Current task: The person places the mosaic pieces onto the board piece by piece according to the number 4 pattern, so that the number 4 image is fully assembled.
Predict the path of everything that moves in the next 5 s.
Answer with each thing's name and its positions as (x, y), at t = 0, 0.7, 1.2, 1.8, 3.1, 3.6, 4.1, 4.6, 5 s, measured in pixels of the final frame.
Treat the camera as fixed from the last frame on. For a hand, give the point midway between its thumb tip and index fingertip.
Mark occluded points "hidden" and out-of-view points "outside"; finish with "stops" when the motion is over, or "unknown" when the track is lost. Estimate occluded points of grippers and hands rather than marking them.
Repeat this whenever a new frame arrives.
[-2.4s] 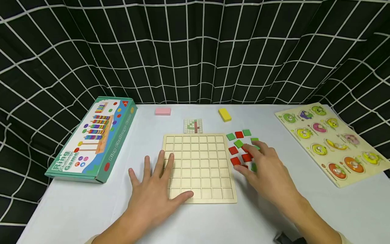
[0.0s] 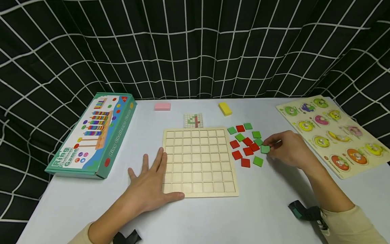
green square mosaic tile: (265, 149) (240, 138) (220, 133) (209, 131) (203, 133) stops
right hand: (269, 150) (245, 139) (226, 133) (214, 132) (208, 134) (206, 134) (214, 130) (231, 130) (245, 128)

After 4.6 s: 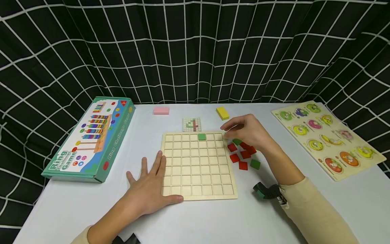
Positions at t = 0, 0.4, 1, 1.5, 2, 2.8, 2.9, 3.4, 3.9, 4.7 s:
right hand: (228, 132) (242, 131) (258, 139) (260, 145) (260, 146) (259, 148) (259, 148) (259, 149) (260, 147) (253, 144)

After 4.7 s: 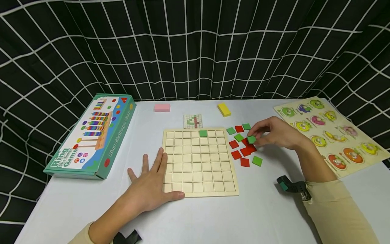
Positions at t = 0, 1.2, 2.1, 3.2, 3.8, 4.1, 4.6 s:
green square mosaic tile: (251, 140) (213, 138) (199, 139) (195, 140) stops
right hand: (255, 141) (217, 139) (204, 141) (200, 142) stops

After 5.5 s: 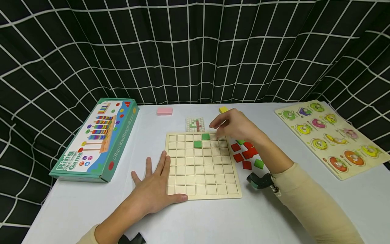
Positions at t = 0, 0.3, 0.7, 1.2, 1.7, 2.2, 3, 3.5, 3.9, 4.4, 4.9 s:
green square mosaic tile: (233, 134) (233, 134) (233, 134) (233, 134) (232, 133) (232, 132) (221, 136) (210, 142) (204, 144) (195, 147) (192, 149)
right hand: (217, 131) (231, 125) (238, 126) (237, 132) (236, 133) (235, 132) (224, 137) (214, 142) (207, 146) (200, 148) (197, 151)

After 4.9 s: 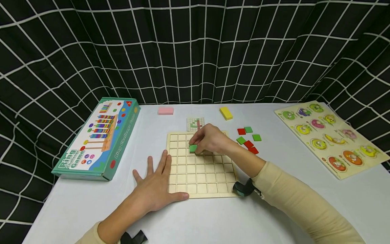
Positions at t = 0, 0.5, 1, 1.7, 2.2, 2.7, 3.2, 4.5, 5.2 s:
right hand: (198, 150) (196, 152) (196, 153) (194, 153) (201, 148) (217, 137) (232, 128) (238, 130) (241, 133)

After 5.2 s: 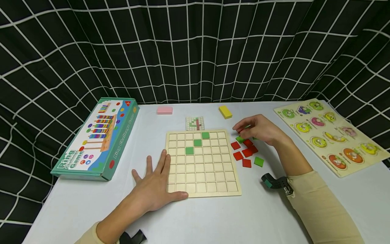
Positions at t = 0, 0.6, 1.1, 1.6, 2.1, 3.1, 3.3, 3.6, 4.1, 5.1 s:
light green square mosaic tile: (239, 139) (239, 139) (240, 139) (240, 138) (239, 137) (221, 139) (214, 141) (202, 146) (188, 154) (180, 158)
right hand: (241, 132) (242, 137) (243, 139) (242, 140) (241, 137) (224, 139) (217, 141) (205, 147) (191, 155) (185, 160)

